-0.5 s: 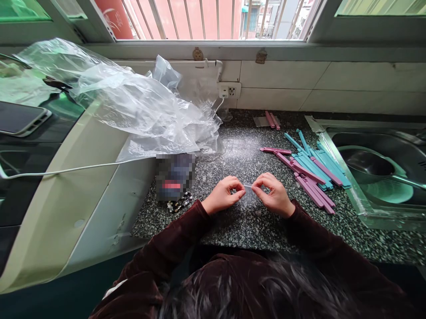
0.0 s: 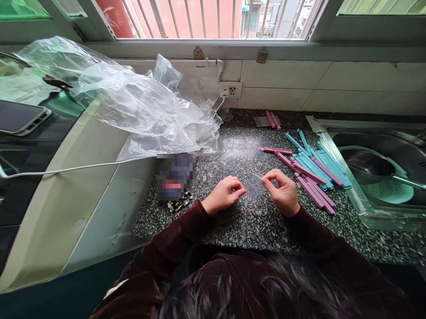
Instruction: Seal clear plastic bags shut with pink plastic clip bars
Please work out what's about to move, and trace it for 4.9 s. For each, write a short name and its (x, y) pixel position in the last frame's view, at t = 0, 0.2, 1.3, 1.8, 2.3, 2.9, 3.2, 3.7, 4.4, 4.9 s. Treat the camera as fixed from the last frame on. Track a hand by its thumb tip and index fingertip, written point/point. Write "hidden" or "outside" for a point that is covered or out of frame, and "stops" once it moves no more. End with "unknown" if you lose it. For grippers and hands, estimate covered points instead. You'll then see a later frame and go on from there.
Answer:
small clear plastic bag: (254, 185) (252, 186) (240, 185) (241, 183) (238, 182) (233, 179) (234, 178) (233, 179) (236, 185) (238, 185)
pink plastic clip bar: (276, 151) (276, 151) (276, 151) (276, 151) (276, 151) (278, 151) (279, 146) (259, 164) (245, 178) (244, 178)
left hand: (245, 190)/(241, 196) (247, 194)/(238, 199) (237, 174)/(232, 181) (240, 179)/(238, 174) (238, 176)/(235, 181) (233, 174)/(232, 178) (233, 173)/(233, 176) (232, 174)/(234, 173) (238, 178)/(238, 178) (239, 179)/(238, 178)
right hand: (262, 178)/(264, 184) (261, 178)/(263, 185) (247, 190)/(251, 195) (248, 189)/(252, 195) (266, 164)/(265, 166) (283, 152)/(282, 152) (282, 148)/(283, 149) (264, 168)/(263, 168) (252, 182)/(249, 182) (253, 180)/(249, 184)

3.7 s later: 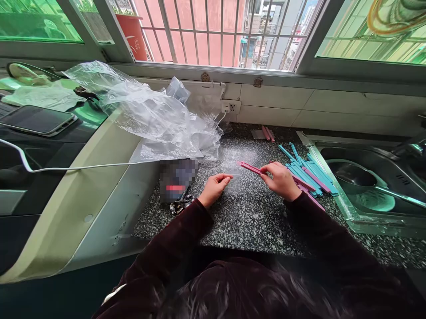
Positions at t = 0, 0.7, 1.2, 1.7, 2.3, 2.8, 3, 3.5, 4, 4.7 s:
small clear plastic bag: (233, 183) (236, 189) (237, 189) (238, 189) (236, 192) stops
pink plastic clip bar: (256, 170) (243, 182) (243, 182) stops
left hand: (232, 178)/(234, 178) (237, 182)/(237, 183) (238, 183)/(237, 183) (239, 182)/(237, 184) (238, 179)/(232, 187) (240, 185)/(237, 185) (238, 184)/(237, 184) (234, 176)/(230, 187) stops
right hand: (261, 174)/(259, 174) (249, 187)/(247, 187) (251, 185)/(247, 188) (250, 184)/(246, 187) (247, 187)/(247, 179) (245, 186)/(246, 185) (248, 185)/(248, 184) (247, 187)/(246, 185) stops

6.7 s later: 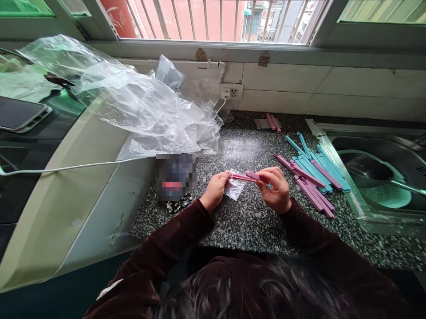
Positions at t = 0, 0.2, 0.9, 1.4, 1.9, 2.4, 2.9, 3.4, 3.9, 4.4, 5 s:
small clear plastic bag: (234, 185) (234, 184) (231, 182) (229, 180) (226, 178) (224, 178) (223, 177) (224, 179) (227, 182) (228, 182) (238, 184)
pink plastic clip bar: (245, 177) (246, 177) (252, 176) (257, 174) (258, 172) (255, 172) (253, 173) (253, 174) (256, 178) (257, 178) (259, 175)
left hand: (231, 170)/(233, 179) (230, 169)/(233, 177) (227, 167)/(229, 175) (223, 164)/(226, 173) (221, 162)/(224, 170) (218, 161)/(221, 170) (218, 161)/(219, 172) (219, 161)/(219, 174) (223, 164)/(224, 176) (226, 166)/(226, 174) (237, 178)/(236, 176)
right hand: (257, 180)/(255, 177) (259, 179)/(257, 176) (266, 175)/(265, 172) (271, 174)/(270, 171) (274, 173)/(273, 168) (272, 175)/(271, 171) (270, 176)/(270, 172) (260, 180)/(263, 172) (252, 181)/(255, 177) (254, 179)/(255, 178) (255, 177)/(257, 175)

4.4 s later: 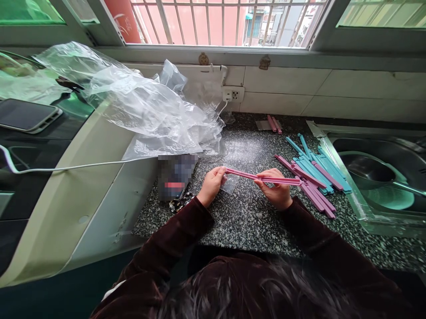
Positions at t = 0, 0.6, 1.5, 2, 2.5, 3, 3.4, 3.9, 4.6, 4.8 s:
small clear plastic bag: (230, 183) (239, 184) (236, 181) (236, 181) (234, 180) (231, 180) (233, 180) (237, 181) stops
pink plastic clip bar: (258, 178) (260, 175) (256, 180) (254, 181) (251, 182) (250, 180) (251, 180) (247, 178) (241, 177) (240, 176)
left hand: (228, 167)/(228, 174) (239, 178)/(238, 176) (237, 175)/(234, 177) (237, 174)/(233, 179) (235, 173)/(230, 179) (231, 171)/(227, 176) (233, 172)/(228, 181) (236, 174)/(230, 186) (240, 176)/(237, 185) (241, 177)/(239, 184)
right hand: (255, 179)/(256, 178) (256, 177)/(258, 175) (252, 182)/(253, 180) (251, 183)/(251, 181) (248, 185)/(250, 181) (256, 183)/(256, 181) stops

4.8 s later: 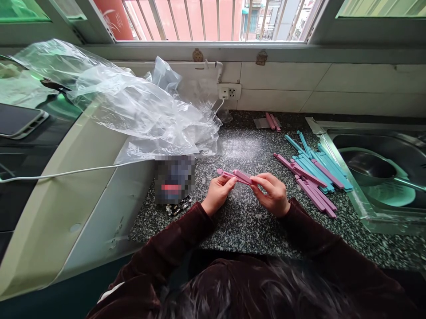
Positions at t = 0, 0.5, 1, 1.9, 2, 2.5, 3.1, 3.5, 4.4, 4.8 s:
right hand: (253, 185)/(248, 179) (252, 185)/(247, 179) (252, 185)/(246, 179) (251, 185)/(245, 179) (251, 185)/(245, 179) (251, 186)/(245, 179) (249, 184)/(249, 178) (246, 187)/(248, 189) stops

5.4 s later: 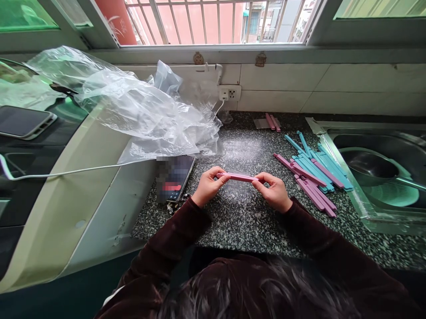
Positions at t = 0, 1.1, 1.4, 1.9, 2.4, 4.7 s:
small clear plastic bag: (240, 186) (240, 184) (240, 184) (239, 185) (242, 177) hidden
left hand: (232, 175)/(225, 180) (230, 172)/(225, 178) (231, 172)/(225, 178) (237, 180)/(232, 183) (236, 182)/(232, 188) (245, 122)/(240, 116)
right hand: (252, 180)/(253, 183) (246, 186)/(246, 190) (248, 182)/(250, 178) (254, 180)/(253, 177) (255, 176)/(256, 174) (261, 121)/(264, 115)

